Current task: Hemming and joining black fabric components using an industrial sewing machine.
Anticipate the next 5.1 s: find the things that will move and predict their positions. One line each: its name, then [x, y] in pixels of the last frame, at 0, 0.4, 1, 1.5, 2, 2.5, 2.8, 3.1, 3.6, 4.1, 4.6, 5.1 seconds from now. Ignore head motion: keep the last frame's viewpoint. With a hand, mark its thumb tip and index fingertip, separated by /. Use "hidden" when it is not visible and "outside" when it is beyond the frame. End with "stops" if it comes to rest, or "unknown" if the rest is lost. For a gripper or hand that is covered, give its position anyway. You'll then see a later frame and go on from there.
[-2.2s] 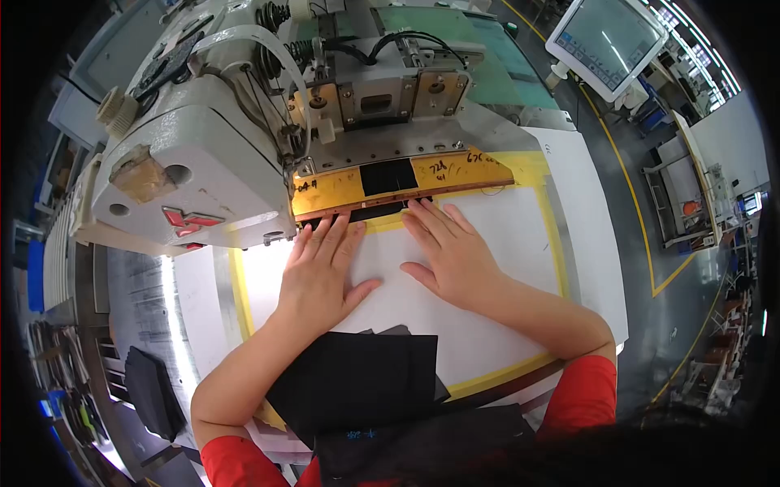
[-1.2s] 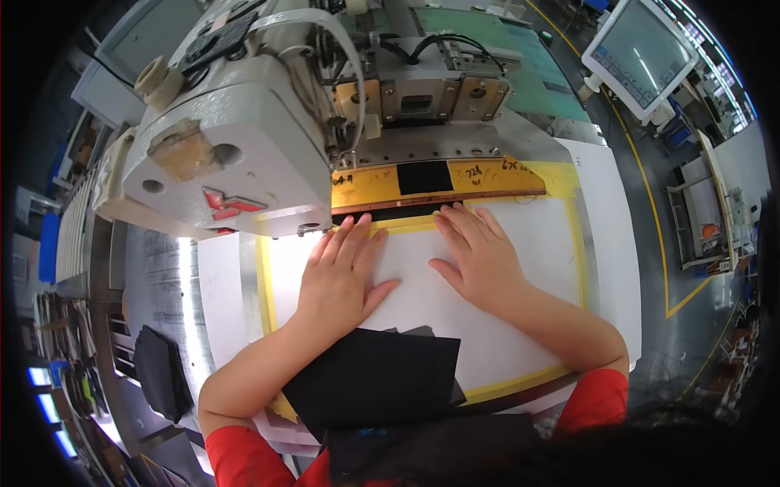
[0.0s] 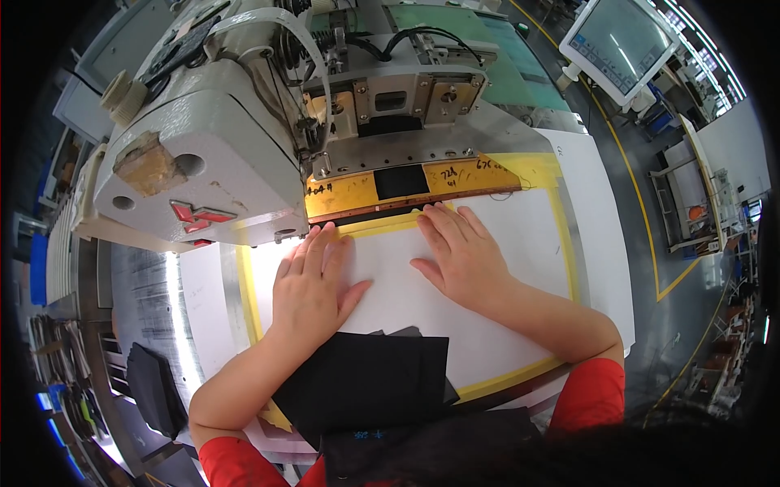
notched black fabric panel: [369, 379] [369, 379] [369, 379] [369, 379] [367, 380] [358, 350] [375, 312] [387, 269] stops
left hand: [363, 283]/[345, 238] [364, 285]/[347, 239] [370, 284]/[355, 239] [359, 295]/[346, 270] [343, 380]/[331, 367] [352, 326]/[358, 295] [370, 280]/[374, 254] [358, 284]/[348, 248] [361, 286]/[347, 241] [357, 287]/[345, 244] [360, 288]/[347, 241] [356, 284]/[344, 237]
right hand: [414, 264]/[426, 216] [417, 264]/[420, 222] [422, 262]/[423, 220] [422, 257]/[422, 220] [382, 357]/[363, 341] [422, 312]/[405, 289] [387, 270]/[382, 247] [382, 215]/[401, 212] [377, 215]/[397, 212] [376, 216]/[398, 213] [389, 267]/[375, 230] [428, 268]/[429, 225]

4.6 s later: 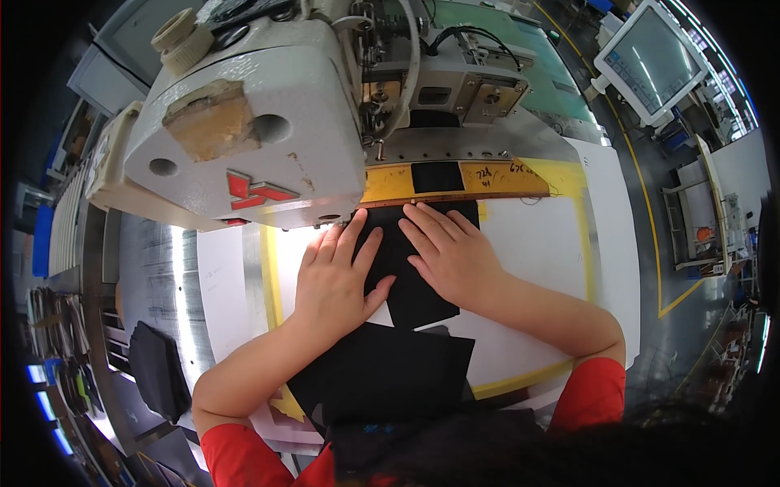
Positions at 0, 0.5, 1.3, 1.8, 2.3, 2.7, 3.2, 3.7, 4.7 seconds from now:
left hand: [385, 278]/[377, 229] [380, 274]/[374, 225] [386, 285]/[376, 231] [391, 282]/[372, 230] [387, 282]/[370, 229] [387, 281]/[369, 227] [380, 280]/[365, 226] [380, 275]/[363, 229] [461, 279]/[453, 226]
right hand: [415, 259]/[405, 221] [453, 263]/[458, 220] [429, 258]/[420, 217] [431, 256]/[428, 217] [433, 256]/[427, 218] [434, 256]/[426, 217] [426, 257]/[419, 217] [431, 260]/[423, 223] [473, 228]/[468, 204]

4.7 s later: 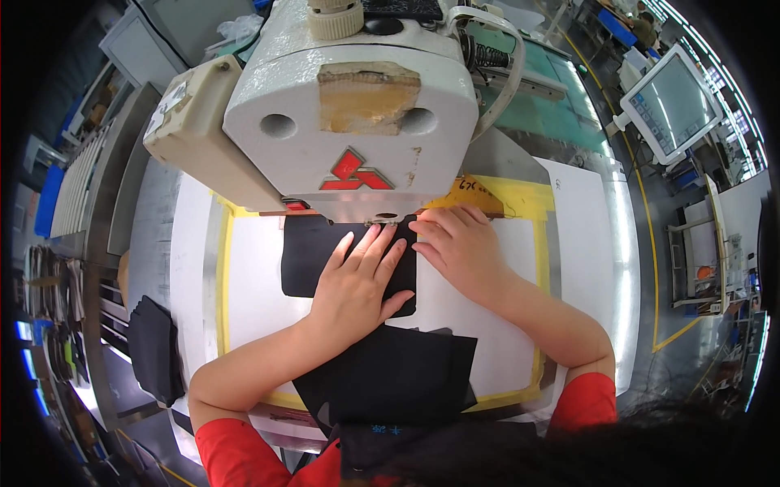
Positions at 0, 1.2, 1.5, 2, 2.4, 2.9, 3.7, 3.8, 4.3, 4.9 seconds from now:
notched black fabric panel: [347, 263] [348, 262] [347, 262] [342, 263] [337, 261] [323, 254] [372, 251] [389, 242] [659, 358] [631, 388]
left hand: [404, 292]/[397, 239] [403, 289]/[395, 236] [403, 288]/[393, 235] [397, 290]/[390, 236] [390, 286]/[388, 232] [347, 267]/[362, 244] [280, 285]/[289, 269] [277, 282]/[287, 268] [269, 276]/[279, 260] [268, 267]/[276, 254]
right hand: [423, 244]/[418, 220] [425, 252]/[412, 232] [425, 254]/[410, 233] [422, 255]/[408, 234] [416, 257]/[408, 246] [384, 294]/[365, 271] [414, 288]/[383, 260] [441, 287]/[419, 252] [686, 382]/[702, 365] [654, 398]/[658, 393]

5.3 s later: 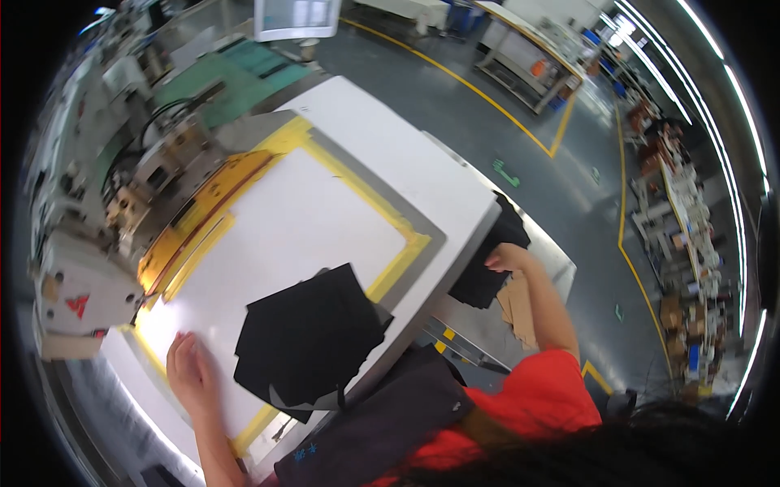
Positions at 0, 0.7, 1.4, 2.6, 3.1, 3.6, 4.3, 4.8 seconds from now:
small black fabric piece: hidden outside [189, 414] [209, 275] [205, 270] [202, 265] stops
left hand: [193, 352]/[190, 337] [170, 466]/[157, 469] [167, 384]/[178, 391] [238, 313]/[214, 281] [242, 311]/[210, 280] [247, 313]/[210, 275] [238, 302]/[199, 267] [236, 306]/[201, 277]
right hand: [489, 270]/[484, 264] [231, 280]/[227, 277] [210, 339]/[181, 360] [249, 244]/[230, 237] [239, 280]/[213, 246] [252, 273]/[230, 239] [254, 260]/[232, 235] [255, 265]/[234, 238]

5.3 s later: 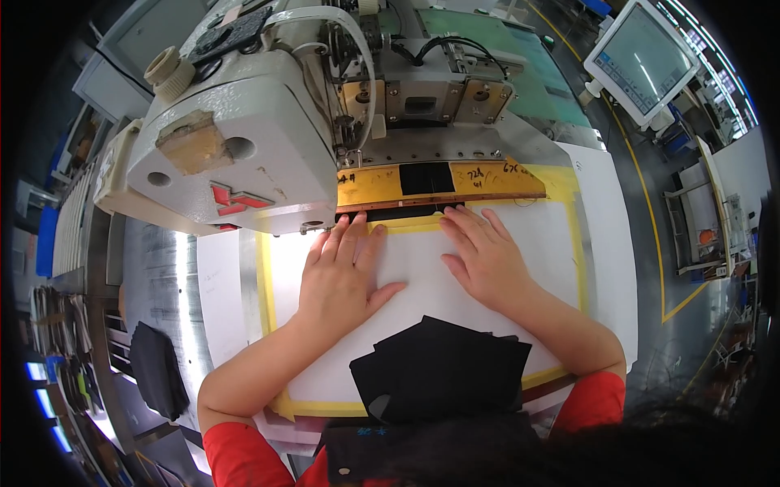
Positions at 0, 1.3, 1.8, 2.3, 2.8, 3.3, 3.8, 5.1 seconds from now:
notched black fabric panel: [441, 368] [441, 368] [441, 368] [441, 368] [444, 372] [418, 293] [414, 267] [404, 271]
left hand: [396, 283]/[380, 227] [394, 284]/[369, 232] [397, 285]/[376, 234] [396, 288]/[383, 250] [425, 357]/[426, 344] [368, 299]/[371, 270] [375, 280]/[365, 237] [370, 280]/[359, 234]
right hand: [445, 258]/[447, 221] [446, 260]/[446, 223] [450, 259]/[448, 224] [450, 274]/[450, 241] [454, 357]/[447, 336] [407, 248]/[410, 239] [385, 219]/[389, 204] [414, 273]/[414, 228]

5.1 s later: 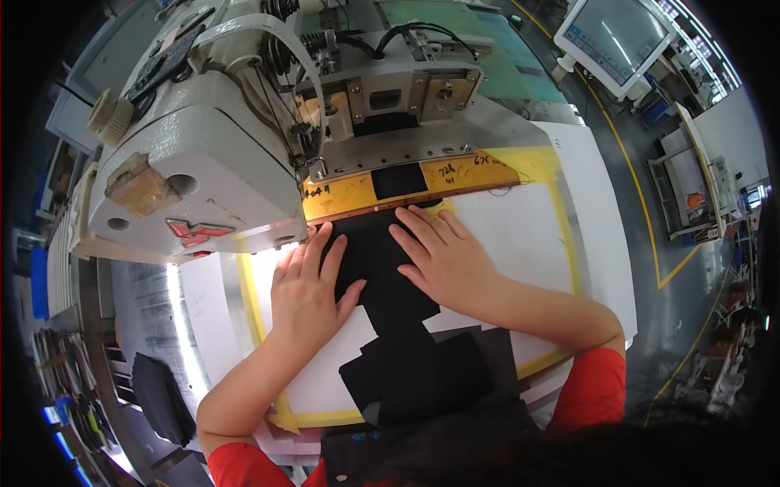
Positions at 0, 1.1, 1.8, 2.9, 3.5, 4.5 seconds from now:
left hand: [356, 284]/[340, 239] [361, 284]/[348, 238] [361, 284]/[346, 238] [350, 279]/[340, 234] [347, 276]/[332, 240] [424, 260]/[425, 251]
right hand: [401, 271]/[395, 226] [403, 263]/[392, 223] [413, 261]/[400, 223] [399, 265]/[389, 224] [416, 282]/[403, 238] [451, 240]/[440, 229]

